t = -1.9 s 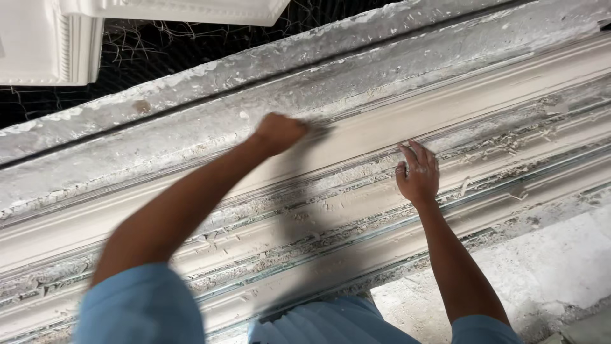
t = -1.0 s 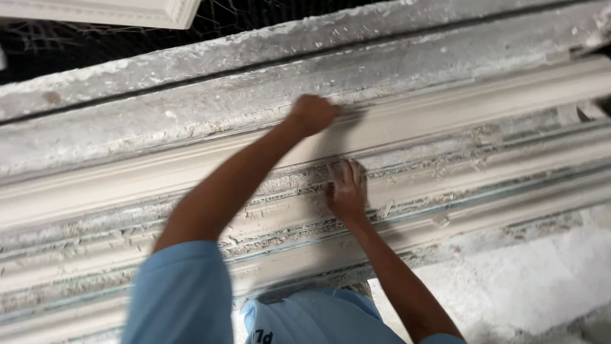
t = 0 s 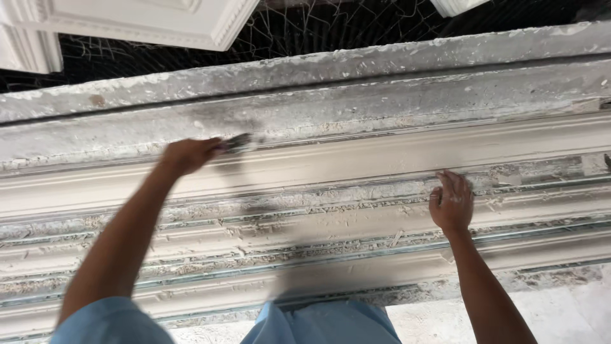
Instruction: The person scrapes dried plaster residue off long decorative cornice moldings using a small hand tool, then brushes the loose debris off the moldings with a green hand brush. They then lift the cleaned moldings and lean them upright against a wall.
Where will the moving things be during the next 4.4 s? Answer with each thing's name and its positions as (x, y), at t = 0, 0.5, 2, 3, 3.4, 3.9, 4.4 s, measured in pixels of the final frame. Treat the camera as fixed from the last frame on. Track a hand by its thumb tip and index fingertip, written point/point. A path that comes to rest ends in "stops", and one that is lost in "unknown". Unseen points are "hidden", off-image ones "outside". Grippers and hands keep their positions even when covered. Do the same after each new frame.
small metal scraper with purple handle: (229, 144) (389, 124) (341, 124) (373, 127) (321, 136) (445, 126) (450, 135)
left hand: (228, 153)/(227, 140) (376, 131)/(372, 124) (341, 132)/(341, 119) (353, 129)/(375, 119) (306, 144)/(323, 128) (429, 133)/(449, 124) (424, 143)/(419, 142)
right hand: (440, 189)/(441, 175) (443, 190)/(442, 173) (427, 188)/(432, 173) (525, 179)/(530, 159) (525, 178)/(532, 158) (530, 181)/(533, 160) (525, 183)/(530, 162)

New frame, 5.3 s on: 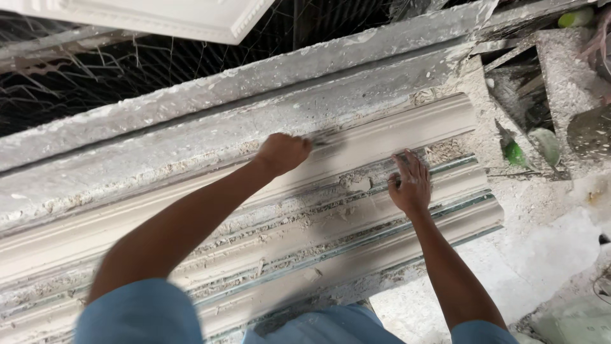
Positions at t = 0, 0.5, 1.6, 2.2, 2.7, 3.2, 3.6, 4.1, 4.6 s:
small metal scraper with purple handle: (314, 143) (318, 145) (325, 130) (308, 156) (307, 144) (275, 144) (340, 128) (385, 114) (342, 145)
long cream plaster cornice molding: (267, 187) (267, 187) (267, 187) (267, 187) (253, 191) (270, 193) (287, 187) (293, 182) (277, 191)
left hand: (299, 151)/(305, 140) (309, 154)/(316, 141) (318, 132)/(316, 129) (296, 170)/(295, 159) (298, 156)/(296, 147) (265, 158)/(285, 142) (325, 143)/(343, 131) (377, 126)/(384, 116) (329, 150)/(330, 148)
right hand: (394, 174)/(395, 155) (394, 178)/(395, 157) (386, 175)/(388, 157) (451, 103)/(467, 94) (453, 124)/(455, 129) (449, 154)/(463, 143) stops

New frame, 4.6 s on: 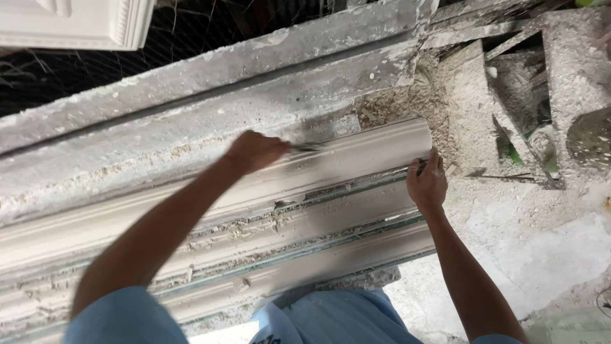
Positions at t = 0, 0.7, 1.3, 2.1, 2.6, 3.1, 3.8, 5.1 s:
small metal scraper with purple handle: (298, 147) (356, 127) (375, 124) (370, 102) (255, 146) (224, 230) outside outside
long cream plaster cornice molding: (227, 194) (250, 191) (271, 183) (235, 196) (192, 210) outside stops
left hand: (282, 153)/(286, 150) (348, 128)/(345, 129) (368, 122)/(363, 123) (336, 116)/(354, 103) (243, 176)/(244, 149) (239, 251)/(217, 238) outside outside
right hand: (415, 161)/(434, 146) (413, 162)/(435, 147) (411, 164)/(434, 149) (412, 157)/(433, 142) (418, 123)/(421, 130) (394, 109)/(404, 94) (130, 308)/(155, 306) outside

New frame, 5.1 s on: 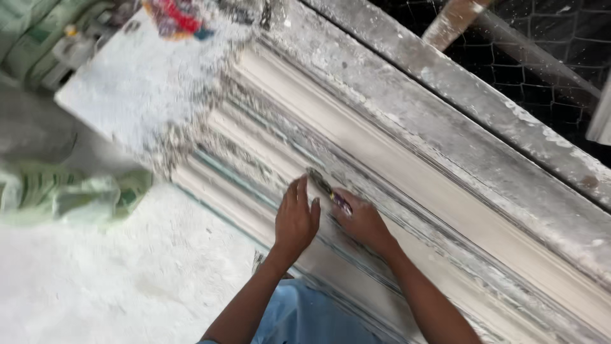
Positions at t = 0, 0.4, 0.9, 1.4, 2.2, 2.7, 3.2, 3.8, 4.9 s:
small metal scraper with purple handle: (328, 190) (302, 141) (262, 117) (264, 112) (244, 108) (268, 110) (334, 150) (378, 177) (324, 154)
left hand: (320, 201)/(307, 177) (293, 143)/(294, 130) (248, 123)/(248, 110) (251, 119)/(252, 114) (237, 109)/(230, 91) (248, 113)/(254, 106) (317, 142)/(323, 145) (364, 168)/(365, 173) (301, 146)/(324, 147)
right hand: (333, 206)/(334, 187) (303, 152)/(304, 135) (258, 127)/(261, 114) (264, 123)/(262, 111) (247, 118)/(252, 103) (349, 201)/(367, 192) (415, 243)/(429, 239) (431, 246)/(449, 242) (426, 250)/(443, 243)

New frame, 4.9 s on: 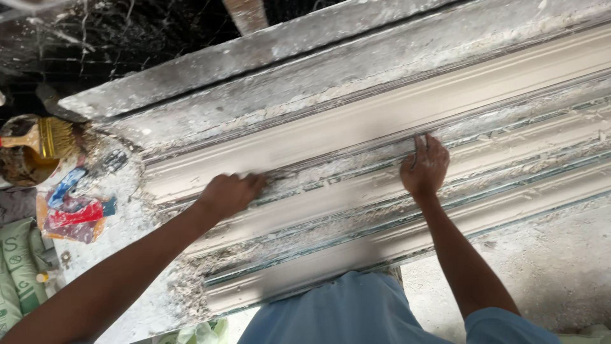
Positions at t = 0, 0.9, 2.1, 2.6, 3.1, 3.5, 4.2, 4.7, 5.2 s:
small metal scraper with purple handle: (270, 177) (309, 146) (411, 130) (555, 77) (441, 103) (569, 65) (530, 77) outside outside
left hand: (250, 193)/(265, 172) (303, 151)/(298, 145) (385, 140)/(417, 124) (536, 87)/(529, 89) (439, 106)/(427, 101) (566, 67)/(543, 74) (531, 84)/(523, 76) outside/(609, 55) (598, 67)/outside
right hand: (412, 151)/(418, 133) (520, 106)/(530, 92) (520, 114)/(526, 103) (521, 120)/(518, 116) outside outside outside outside outside

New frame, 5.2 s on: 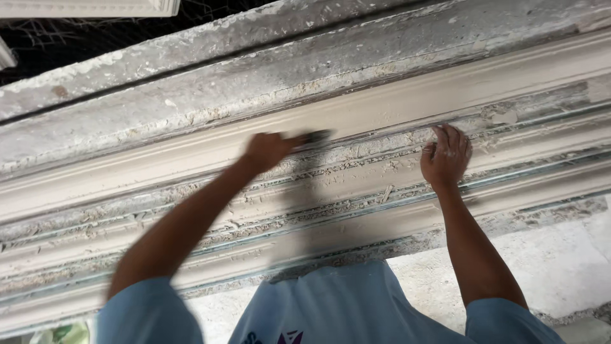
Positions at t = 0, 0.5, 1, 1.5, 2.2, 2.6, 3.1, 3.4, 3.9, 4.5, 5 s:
small metal scraper with purple handle: (309, 138) (241, 169) (416, 134) (362, 141) (432, 122) (433, 123) (465, 115) (445, 109) (569, 91) (390, 175) (278, 293)
left hand: (294, 148)/(312, 134) (205, 179)/(236, 166) (396, 140)/(399, 133) (342, 153)/(351, 139) (398, 135)/(411, 122) (405, 131)/(417, 121) (434, 122)/(444, 111) (430, 123)/(438, 119) (556, 114)/(563, 106) (395, 195)/(376, 175) (293, 307)/(276, 298)
right hand: (430, 144)/(435, 128) (433, 145)/(436, 129) (433, 146)/(439, 130) (431, 146)/(437, 134) (550, 114)/(558, 95) (533, 112)/(542, 93) (539, 112)/(545, 99) (585, 107)/(593, 90) (592, 117)/(601, 104) (560, 96)/(558, 88) (298, 228)/(298, 230)

